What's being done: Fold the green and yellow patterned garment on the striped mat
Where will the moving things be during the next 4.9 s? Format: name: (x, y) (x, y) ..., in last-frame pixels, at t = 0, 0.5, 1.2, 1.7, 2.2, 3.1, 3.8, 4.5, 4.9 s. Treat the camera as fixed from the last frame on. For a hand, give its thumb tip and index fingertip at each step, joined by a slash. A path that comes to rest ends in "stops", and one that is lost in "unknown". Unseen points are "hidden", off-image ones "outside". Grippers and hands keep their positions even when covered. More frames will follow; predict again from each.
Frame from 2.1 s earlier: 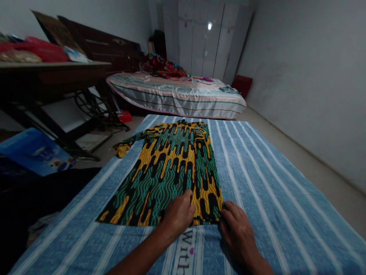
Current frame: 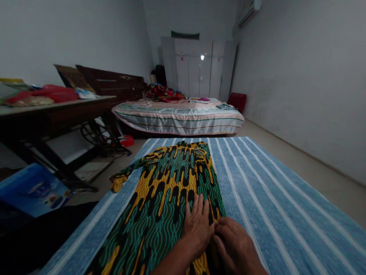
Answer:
green and yellow patterned garment: (170, 191) (170, 191) (173, 180) (171, 180) (171, 180) (170, 188) (172, 189) (174, 191) (175, 193)
left hand: (214, 221)/(208, 202) (209, 221)/(206, 205) (199, 167)/(203, 164) (191, 157)/(192, 157) (189, 157)/(190, 154) (171, 157)/(171, 156) (177, 160)/(175, 161) unknown
right hand: (220, 236)/(213, 234) (199, 176)/(199, 177) (198, 178)/(195, 175) (198, 178)/(197, 176) stops

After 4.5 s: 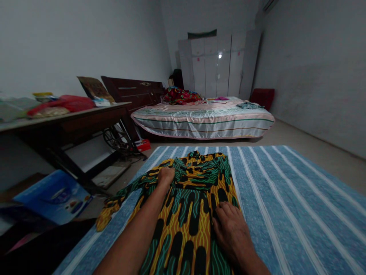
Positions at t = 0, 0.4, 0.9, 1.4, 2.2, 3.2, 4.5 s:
green and yellow patterned garment: (184, 218) (185, 219) (185, 220) (186, 220) (185, 210) (183, 215) (181, 217)
right hand: (218, 218)/(214, 213) (218, 218)/(214, 215) (218, 218)/(214, 215) (218, 219)/(215, 215) (210, 168)/(209, 167) (200, 171)/(203, 172) (199, 186)/(200, 189)

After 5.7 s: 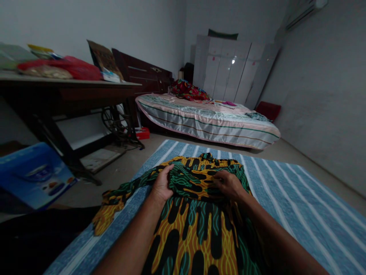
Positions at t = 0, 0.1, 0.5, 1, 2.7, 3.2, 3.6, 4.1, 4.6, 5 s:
green and yellow patterned garment: (194, 228) (194, 228) (194, 228) (194, 227) (192, 224) (194, 228) (198, 228) (196, 224) (196, 219) (199, 218)
right hand: (216, 182)/(214, 180) (215, 181)/(213, 179) (208, 185)/(211, 172) (206, 188)/(211, 169) (220, 160)/(220, 162) unknown

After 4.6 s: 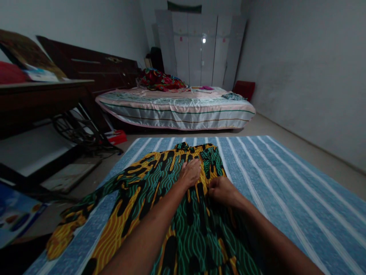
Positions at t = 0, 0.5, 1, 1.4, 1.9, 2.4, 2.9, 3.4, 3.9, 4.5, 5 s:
green and yellow patterned garment: (170, 212) (171, 212) (171, 211) (172, 209) (173, 207) (173, 206) (173, 206) (175, 207) (174, 208) (172, 223) (177, 236)
left hand: (198, 168)/(201, 164) (199, 166)/(201, 160) (201, 167)/(202, 160) (198, 165)/(206, 162) (199, 163)/(203, 165) (199, 162)/(200, 164) (202, 165)/(206, 165) (204, 167)/(204, 166) (207, 169)/(205, 161) (212, 177)/(208, 168) (213, 185)/(210, 175)
right hand: (212, 192)/(211, 195) (216, 192)/(215, 191) (215, 192)/(215, 192) (214, 192)/(214, 191) (214, 192)/(213, 191) (213, 192)/(213, 191) (213, 192)/(213, 190) (209, 192)/(215, 191) (212, 192)/(215, 190) (215, 182)/(219, 185) (233, 247)/(232, 247)

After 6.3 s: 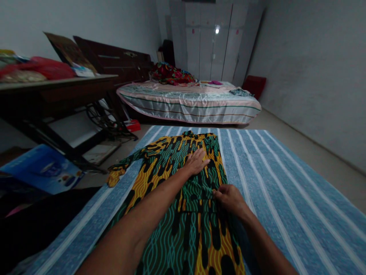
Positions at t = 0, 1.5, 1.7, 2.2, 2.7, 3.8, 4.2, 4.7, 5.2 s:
green and yellow patterned garment: (181, 187) (177, 190) (177, 190) (177, 188) (178, 188) (184, 176) stops
left hand: (209, 160)/(206, 152) (181, 213)/(184, 208) (181, 214)/(184, 209) (195, 196)/(190, 198) (199, 201)/(195, 185) (206, 185)/(200, 174) (215, 175)/(207, 168) (219, 176)/(207, 166) (213, 173)/(206, 165)
right hand: (214, 192)/(218, 200) (212, 193)/(213, 187) (213, 193)/(212, 188) (215, 192)/(215, 189) (207, 197)/(207, 197) (205, 211)/(208, 193) (208, 206)/(211, 190) (210, 204)/(214, 189) (210, 205)/(215, 194)

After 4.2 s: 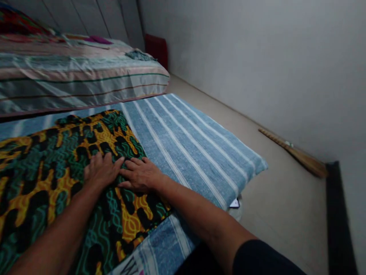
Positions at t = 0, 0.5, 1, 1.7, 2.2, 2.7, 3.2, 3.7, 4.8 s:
left hand: (121, 157)/(111, 156) (125, 155)/(111, 153) (117, 156)/(110, 153) (125, 156)/(112, 152) (125, 157)/(113, 154) (125, 155)/(113, 155) (125, 156)/(113, 154) (118, 158)/(106, 154) (116, 185)/(110, 180)
right hand: (117, 187)/(119, 173) (119, 185)/(123, 169) (121, 184)/(126, 173) (121, 184)/(125, 173) (121, 184)/(125, 173) (122, 183)/(125, 171) (123, 183)/(125, 173) (122, 187)/(126, 177) (128, 192)/(123, 182)

